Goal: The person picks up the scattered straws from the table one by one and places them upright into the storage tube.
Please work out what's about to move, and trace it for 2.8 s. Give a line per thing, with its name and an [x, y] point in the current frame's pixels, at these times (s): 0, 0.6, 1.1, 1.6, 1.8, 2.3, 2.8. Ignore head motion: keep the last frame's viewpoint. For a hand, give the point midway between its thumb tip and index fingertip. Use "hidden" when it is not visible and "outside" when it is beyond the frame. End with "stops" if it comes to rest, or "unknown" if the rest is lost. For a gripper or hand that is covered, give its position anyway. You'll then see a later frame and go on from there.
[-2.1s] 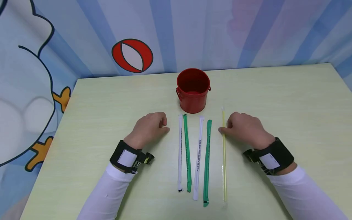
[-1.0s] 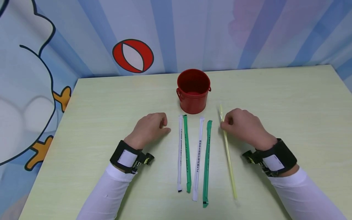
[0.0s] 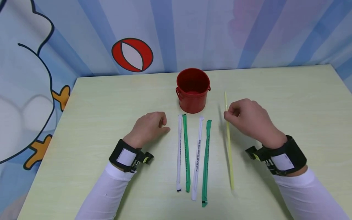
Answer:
yellow straw in clear wrapper: [229, 141] [228, 134] [228, 125] [225, 117] [223, 115] [221, 103] hidden
right hand: [224, 117] [224, 111] [225, 105] [223, 98] [221, 96] [221, 85] unknown

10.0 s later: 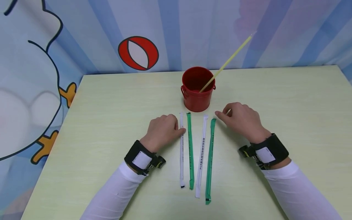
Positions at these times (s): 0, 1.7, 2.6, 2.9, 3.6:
white wrapped straw: [181, 150] [175, 138] [174, 125] [173, 119] [174, 104]
left hand: [180, 130] [172, 121] [170, 108] [169, 104] [169, 92]

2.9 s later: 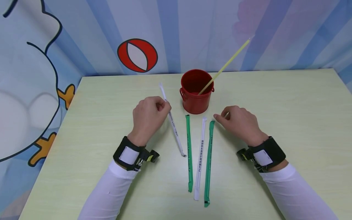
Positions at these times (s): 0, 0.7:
white wrapped straw: [172, 121] [173, 105]
left hand: [168, 106] [168, 94]

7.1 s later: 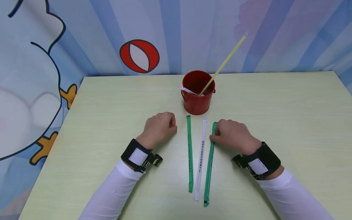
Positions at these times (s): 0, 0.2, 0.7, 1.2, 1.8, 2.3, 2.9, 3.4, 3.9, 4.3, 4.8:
green wrapped straw: [210, 164] [216, 164] [219, 155] [221, 147] [224, 136] [229, 125] [237, 100] [242, 83] [253, 69] [257, 58] [246, 59]
right hand: [213, 138] [213, 138] [217, 130] [220, 123] [225, 114] [233, 104] [245, 87] [252, 73] [264, 60] [268, 52] [256, 53]

